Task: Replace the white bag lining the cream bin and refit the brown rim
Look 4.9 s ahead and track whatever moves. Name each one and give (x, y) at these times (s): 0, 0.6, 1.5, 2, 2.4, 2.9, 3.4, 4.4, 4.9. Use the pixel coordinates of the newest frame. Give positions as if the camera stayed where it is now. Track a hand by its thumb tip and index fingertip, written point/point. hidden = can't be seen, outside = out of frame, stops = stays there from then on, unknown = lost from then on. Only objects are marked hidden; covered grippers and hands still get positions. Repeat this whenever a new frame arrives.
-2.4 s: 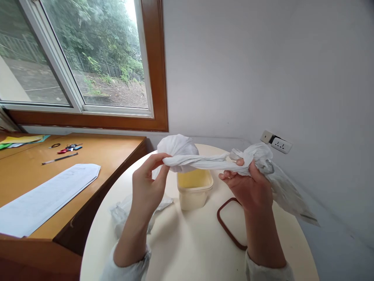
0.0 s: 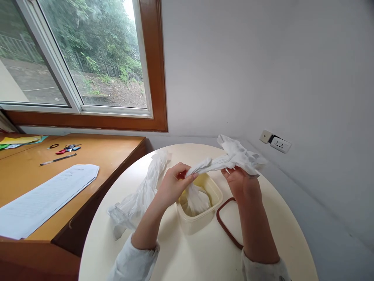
white plastic bag: (212, 166) (207, 169) (202, 175) (205, 169) (200, 171) (200, 165) (200, 168) (211, 169) (203, 162)
cream plastic bin: (199, 205) (199, 205) (199, 205) (199, 205) (199, 205) (199, 205) (199, 205) (194, 212) (193, 227)
left hand: (197, 174)/(194, 178) (205, 186)/(192, 184) (198, 171)/(201, 183) (191, 170)/(186, 173) (198, 186)/(195, 185) (166, 163)/(161, 165) (176, 167)/(175, 162) (187, 178)/(190, 176) (199, 171)/(196, 174)
right hand: (243, 157)/(237, 154) (215, 166)/(212, 168) (207, 177)/(208, 167) (220, 163)/(221, 158) (210, 170)/(210, 156) (235, 158)/(237, 155) (227, 165)/(226, 161) (248, 171)/(252, 167) (233, 140)/(230, 134)

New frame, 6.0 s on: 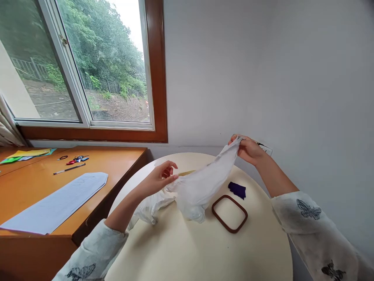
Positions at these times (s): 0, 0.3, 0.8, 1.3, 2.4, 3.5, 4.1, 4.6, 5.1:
white plastic bag: (203, 185) (206, 188) (209, 208) (200, 205) (190, 228) (193, 201) (197, 186) (200, 191) (200, 197)
left hand: (179, 179)/(181, 173) (186, 195)/(186, 191) outside/(190, 279) (220, 270)/(210, 232) (182, 188)/(180, 191) (176, 192)/(170, 197) (176, 167)/(176, 165) (185, 170)/(186, 174) (180, 187)/(179, 182)
right hand: (235, 146)/(235, 142) (235, 153)/(237, 152) (246, 171)/(248, 174) (224, 197)/(221, 201) (231, 186)/(227, 184) (224, 167)/(222, 169) (224, 169)/(220, 170) unknown

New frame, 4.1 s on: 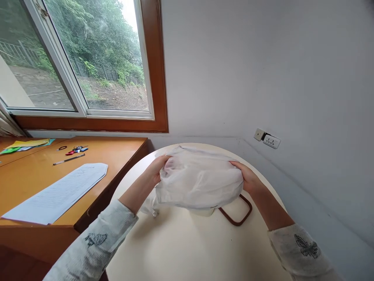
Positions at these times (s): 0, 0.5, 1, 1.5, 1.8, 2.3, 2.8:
white plastic bag: (200, 180) (202, 184) (203, 189) (205, 194) (207, 203) (206, 206) (205, 208)
left hand: (176, 158)/(176, 157) (187, 162)/(187, 166) (182, 180)/(181, 174) (191, 201)/(184, 202) (188, 224)/(188, 229) (186, 246)/(187, 245) (190, 199)/(189, 192)

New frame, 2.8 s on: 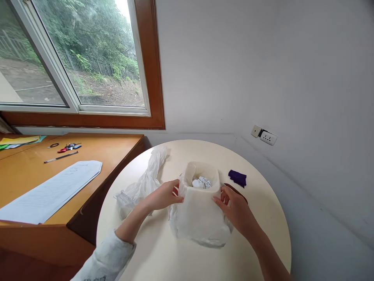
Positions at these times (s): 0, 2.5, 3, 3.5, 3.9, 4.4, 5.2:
white plastic bag: (200, 205) (193, 206) stops
cream plastic bin: (202, 193) (194, 191) stops
brown bin rim: (234, 198) (234, 198) (234, 198) (230, 202) (239, 189) (247, 187) (244, 187)
right hand: (215, 196)/(221, 199) (209, 177)/(197, 175) (222, 184)/(218, 178) (241, 197)/(239, 194) (257, 192)/(257, 189) (251, 189)/(251, 189) (249, 189)/(249, 189)

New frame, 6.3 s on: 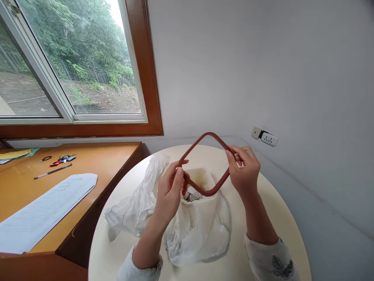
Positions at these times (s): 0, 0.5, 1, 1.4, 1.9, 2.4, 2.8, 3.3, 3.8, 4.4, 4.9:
brown bin rim: (206, 164) (185, 162) (188, 172) (191, 180) (189, 205) (191, 196) (194, 180) (195, 181) (197, 184) stops
left hand: (183, 167)/(189, 162) (165, 161)/(166, 155) (171, 164)/(171, 158) (172, 166)/(175, 161) (180, 173)/(188, 170) (179, 170)/(181, 163) (182, 175)/(180, 160) (189, 190)/(186, 167) (192, 202)/(193, 172) (192, 203)/(193, 172) unknown
right hand: (231, 152)/(227, 147) (218, 161)/(212, 155) (207, 173)/(201, 165) (215, 161)/(209, 158) (212, 167)/(202, 170) (207, 176)/(202, 174) (211, 173)/(206, 172) (212, 176)/(210, 183) (213, 178)/(212, 188) (214, 176)/(207, 174) (212, 177)/(206, 174)

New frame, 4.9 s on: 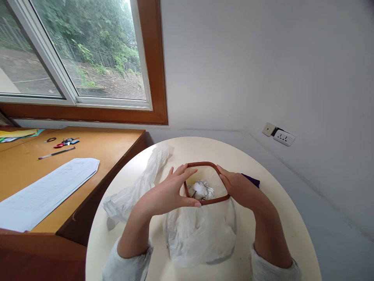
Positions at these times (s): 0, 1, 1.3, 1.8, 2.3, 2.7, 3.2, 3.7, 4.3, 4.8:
white plastic bag: (201, 221) (201, 221) (201, 221) (201, 221) (202, 223) (210, 237) (205, 242) (209, 217) (194, 165) (191, 154)
cream plastic bin: (204, 200) (204, 200) (204, 200) (204, 200) (204, 203) (203, 213) (200, 225) (202, 204) (190, 159) (186, 149)
brown bin rim: (206, 183) (205, 183) (205, 183) (205, 183) (204, 183) (204, 189) (201, 197) (201, 185) (189, 148) (185, 138)
right hand: (222, 175)/(214, 171) (222, 174)/(213, 174) (221, 173)/(214, 174) (221, 174)/(216, 169) (219, 172)/(215, 168) (213, 169)/(206, 165) (240, 178)/(235, 169) (247, 199)/(240, 193) (240, 196)/(233, 193) (245, 189)/(240, 181)

